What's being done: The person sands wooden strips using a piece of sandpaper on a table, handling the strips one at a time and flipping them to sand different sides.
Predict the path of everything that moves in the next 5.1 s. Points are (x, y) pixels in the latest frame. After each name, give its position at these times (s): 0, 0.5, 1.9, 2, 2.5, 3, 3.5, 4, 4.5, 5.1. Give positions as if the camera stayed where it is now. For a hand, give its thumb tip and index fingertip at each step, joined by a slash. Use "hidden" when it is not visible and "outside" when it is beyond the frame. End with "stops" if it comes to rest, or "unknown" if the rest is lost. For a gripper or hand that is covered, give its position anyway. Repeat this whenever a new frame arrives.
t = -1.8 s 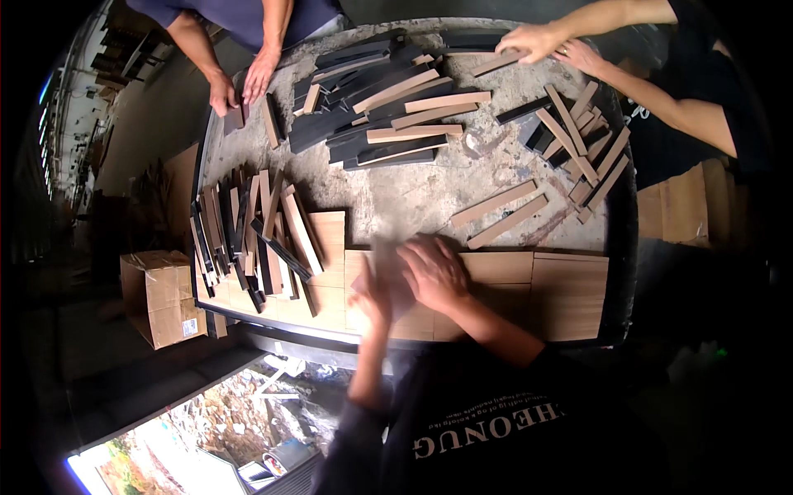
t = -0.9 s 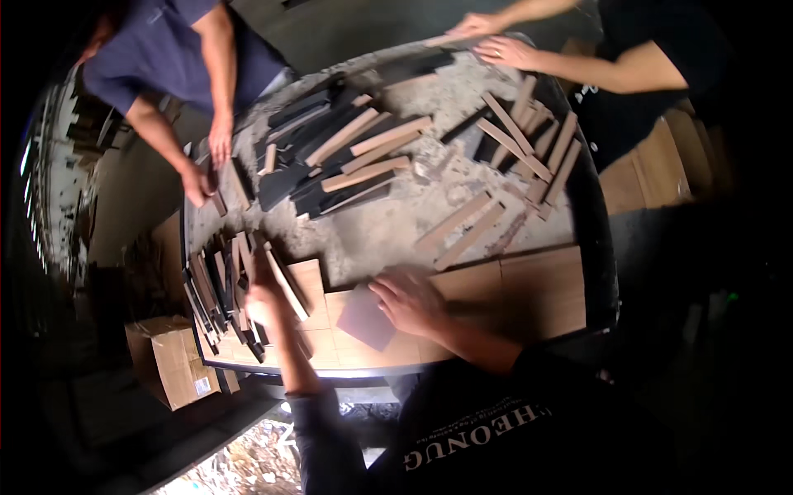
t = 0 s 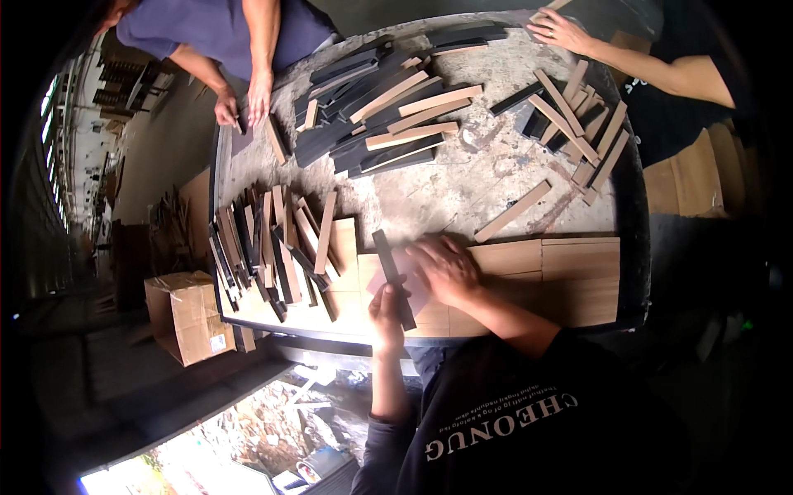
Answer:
wooden strip: (394, 280) (387, 260) (378, 303) (377, 307) (380, 290) (396, 282) (394, 264) (360, 232) (284, 278) hidden
left hand: (387, 286)/(401, 277) (406, 266)/(378, 245) (379, 311)/(382, 294) (389, 312)/(377, 302) (382, 282)/(365, 266) (403, 286)/(385, 269) (403, 275)/(381, 254) (371, 238)/(356, 228) (285, 288)/(287, 281) (484, 220)/(482, 212)

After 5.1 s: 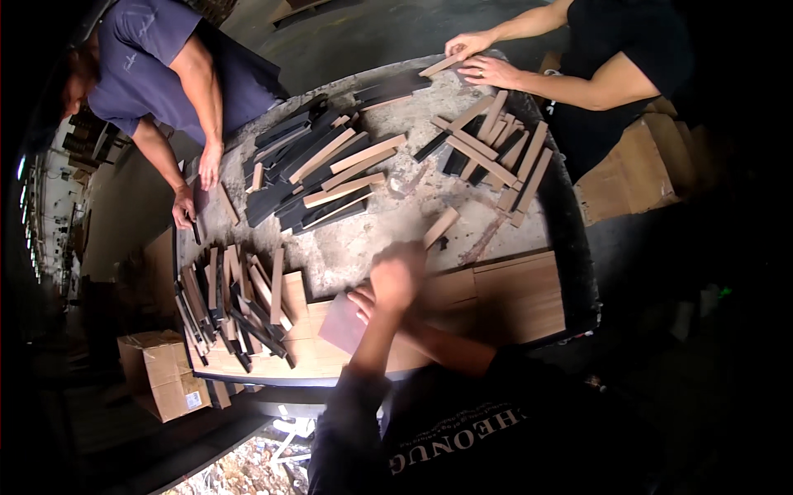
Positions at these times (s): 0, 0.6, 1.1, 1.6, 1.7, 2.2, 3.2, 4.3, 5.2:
wooden strip: (428, 240) (341, 324) (342, 324) (333, 289) (332, 294) (343, 328) (318, 364) (343, 342) (337, 306)
left hand: (416, 259)/(414, 252) (339, 330)/(346, 319) (349, 328)/(333, 314) (345, 302)/(325, 286) (345, 307)/(326, 291) (350, 330)/(333, 314) (315, 381)/(319, 348) (344, 343)/(337, 337) (350, 317)/(323, 293)

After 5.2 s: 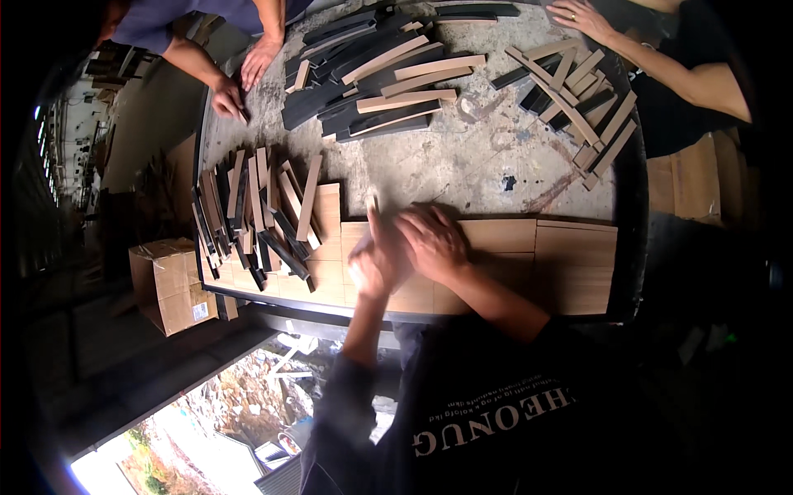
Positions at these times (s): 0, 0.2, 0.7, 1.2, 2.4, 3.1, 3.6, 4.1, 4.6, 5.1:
wooden strip: (375, 229) (370, 245) (380, 263) (239, 199) hidden hidden hidden hidden hidden hidden
wooden strip: (406, 99) (406, 99) (406, 99) (406, 99) (397, 129) (356, 134) (414, 174) (342, 126) (379, 280) (378, 263)
wooden strip: hidden hidden hidden hidden (422, 80) (352, 123) (427, 187) (428, 106) (436, 91) (436, 91)
left hand: (386, 242)/(362, 212) (388, 240)/(360, 212) (400, 259)/(370, 235) (257, 190)/(226, 179) (388, 163)/(376, 145) (384, 176)/(359, 163) (415, 217)/(398, 200) (334, 185)/(347, 187) (381, 304)/(390, 291) (393, 288)/(367, 268)
right hand: (399, 244)/(395, 221) (403, 242)/(397, 221) (403, 244)/(399, 221) (400, 243)/(398, 221) (402, 238)/(400, 216) (471, 151)/(465, 138) (469, 121)/(408, 143) (441, 101)/(449, 89) (408, 272)/(392, 244) (402, 259)/(392, 229)

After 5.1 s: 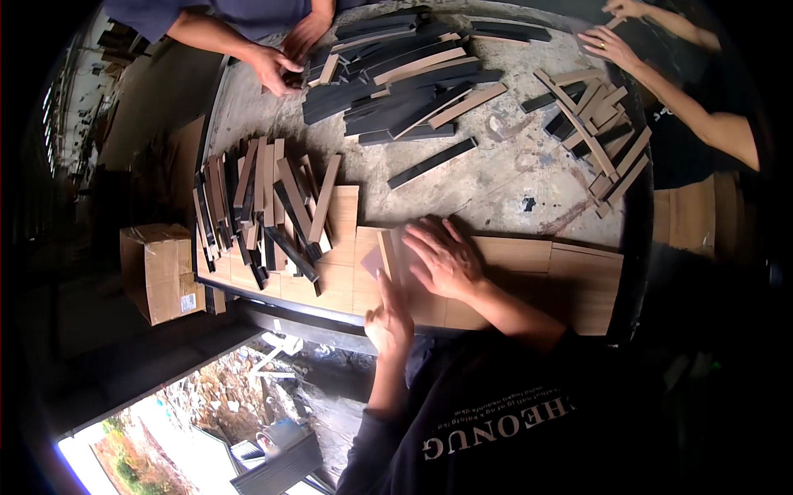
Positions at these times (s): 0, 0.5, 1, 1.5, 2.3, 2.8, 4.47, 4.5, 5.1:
wooden strip: (389, 270) (389, 268) (382, 260) (374, 218) (374, 297) (377, 280) (387, 260) (384, 253) (346, 230)
left hand: (402, 297)/(377, 274) (396, 295)/(374, 266) (388, 282)/(373, 255) (371, 241)/(360, 212) (374, 286)/(371, 276) (353, 252)/(383, 246) (383, 251)/(376, 222) (385, 246)/(375, 217) (367, 241)/(359, 215)

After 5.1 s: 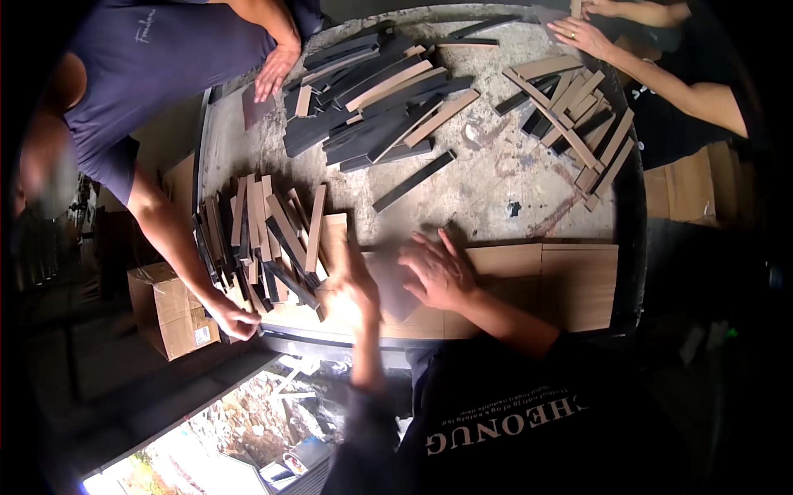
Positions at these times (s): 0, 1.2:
wooden strip: (339, 257) (280, 219)
left hand: (361, 265)/(350, 241) (307, 221)/(306, 212)

